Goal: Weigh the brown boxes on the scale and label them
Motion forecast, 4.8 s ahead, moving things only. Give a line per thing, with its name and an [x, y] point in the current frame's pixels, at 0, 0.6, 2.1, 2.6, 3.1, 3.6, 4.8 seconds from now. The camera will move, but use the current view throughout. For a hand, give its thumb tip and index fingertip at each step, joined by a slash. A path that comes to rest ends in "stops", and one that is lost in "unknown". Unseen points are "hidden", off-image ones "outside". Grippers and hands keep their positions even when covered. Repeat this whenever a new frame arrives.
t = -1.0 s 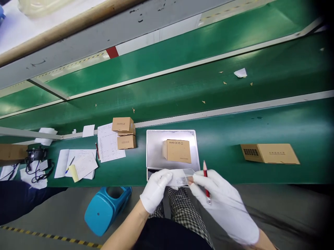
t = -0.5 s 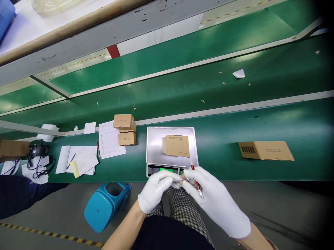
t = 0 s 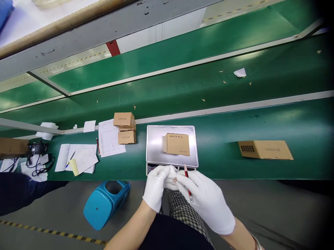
small brown cardboard box: [176, 144] [176, 144] [120, 139] [119, 139] [136, 164] [147, 167] [263, 158]
red pencil: [188, 184] [192, 146] hidden hidden hidden [154, 180] hidden
strip of label stickers: [173, 178] hidden [138, 198] [138, 190] [124, 194] [142, 192] [260, 180]
small white label sticker: hidden [178, 144] [120, 139] [120, 139] hidden hidden hidden
left hand: [169, 165]/[173, 172] [176, 167]/[176, 168] [132, 198]/[138, 206] [133, 189]/[136, 196] [117, 170]/[129, 175] [135, 160]/[151, 162] [284, 168]/[260, 161]
right hand: [182, 178]/[178, 178] [183, 142]/[184, 144] [119, 144]/[118, 135] [121, 143]/[119, 136] unknown

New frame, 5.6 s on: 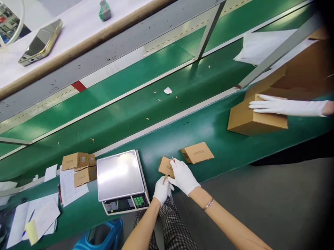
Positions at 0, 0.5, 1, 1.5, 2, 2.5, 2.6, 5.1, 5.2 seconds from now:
small brown cardboard box: [168, 167] [169, 169] [167, 168] [167, 168] [169, 169] [170, 168] [170, 168] [73, 179] [73, 179]
strip of label stickers: [171, 196] [170, 197] [170, 199] [169, 212] [157, 242] [142, 248] [142, 248] hidden hidden
left hand: [169, 176]/[170, 182] [168, 175]/[170, 182] [168, 178]/[169, 185] [170, 187]/[172, 193] [163, 213]/[166, 218] [149, 221]/[152, 226] [148, 222]/[152, 226] unknown
right hand: [169, 174]/[168, 161] [172, 167]/[170, 165] [169, 175]/[166, 165] [166, 177]/[162, 172] [166, 183]/[169, 176] [167, 180]/[167, 178] [167, 180]/[167, 178] [190, 159]/[189, 148] [202, 159]/[196, 147]

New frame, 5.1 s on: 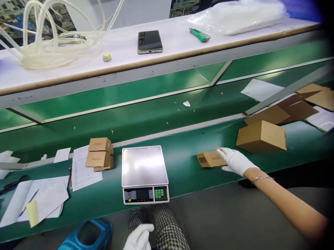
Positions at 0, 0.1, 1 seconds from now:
small brown cardboard box: [212, 159] [212, 160] [197, 160]
right hand: [215, 161]/[215, 152] [224, 164]/[218, 153] [201, 166]/[202, 151]

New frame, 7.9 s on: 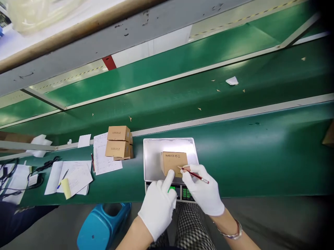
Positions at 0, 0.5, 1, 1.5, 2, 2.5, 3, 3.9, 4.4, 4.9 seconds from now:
red pencil: [194, 175] [189, 174] [190, 174] [191, 174] [193, 174] [194, 175] [194, 175] [195, 175] [194, 177] [226, 206]
left hand: [169, 197]/[169, 200] [171, 200]/[171, 200] [171, 201]/[169, 201] [171, 200]/[169, 201] [171, 201]/[169, 201] [171, 199]/[169, 201] [170, 200]/[169, 202] [171, 200]/[169, 202] [172, 199]/[170, 200] [167, 188]/[173, 195]
right hand: [184, 171]/[185, 170] [182, 169]/[181, 170] [182, 169]/[183, 170] [184, 169]/[184, 169] [185, 169]/[184, 170] [185, 169]/[185, 170] [185, 169]/[186, 171] [186, 169]/[187, 170] [183, 170]/[185, 171] [205, 198]/[203, 192]

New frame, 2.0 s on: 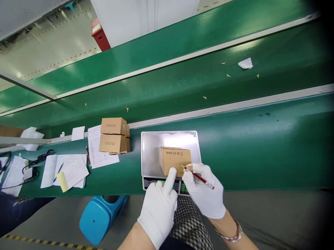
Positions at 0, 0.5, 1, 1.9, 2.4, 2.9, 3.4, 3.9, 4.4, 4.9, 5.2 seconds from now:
red pencil: [198, 176] [199, 177] [199, 177] [200, 177] [198, 178] [243, 222] outside outside [223, 193] [193, 169] [187, 170]
strip of label stickers: hidden hidden hidden hidden hidden [178, 204] [200, 249] outside [173, 201] [176, 193] [167, 195]
small white label sticker: hidden hidden hidden hidden hidden hidden hidden outside [193, 182] [176, 165] [175, 164]
left hand: [170, 200]/[168, 201] [170, 198]/[168, 200] [169, 200]/[169, 202] [170, 200]/[168, 202] [171, 198]/[169, 199] [168, 195]/[174, 202] [190, 239]/[189, 239] [188, 245]/[192, 249] [163, 195]/[167, 201] [171, 190]/[176, 191] [173, 187]/[178, 191]
right hand: [188, 169]/[188, 171] [189, 169]/[189, 171] [188, 169]/[189, 171] [189, 169]/[190, 170] [186, 170]/[188, 171] [214, 209]/[212, 202] outside outside [204, 187]/[201, 187] [183, 164]/[182, 165] [178, 161]/[182, 164]

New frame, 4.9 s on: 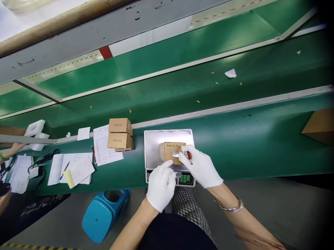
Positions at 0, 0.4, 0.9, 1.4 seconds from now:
small brown cardboard box: [173, 152] [173, 152] [171, 155] [145, 159]
red pencil: [189, 156] [185, 158] [177, 144] [152, 145]
strip of label stickers: [177, 176] [169, 179] [159, 182] [128, 186]
small white label sticker: [176, 154] [175, 154] [176, 155] [151, 160]
left hand: [172, 174]/[177, 175] [174, 173]/[178, 175] [151, 178]/[156, 182] [119, 185]/[124, 185]
right hand: [181, 153]/[181, 154] [178, 152]/[181, 154] [173, 163]/[175, 153] [150, 169]/[146, 155]

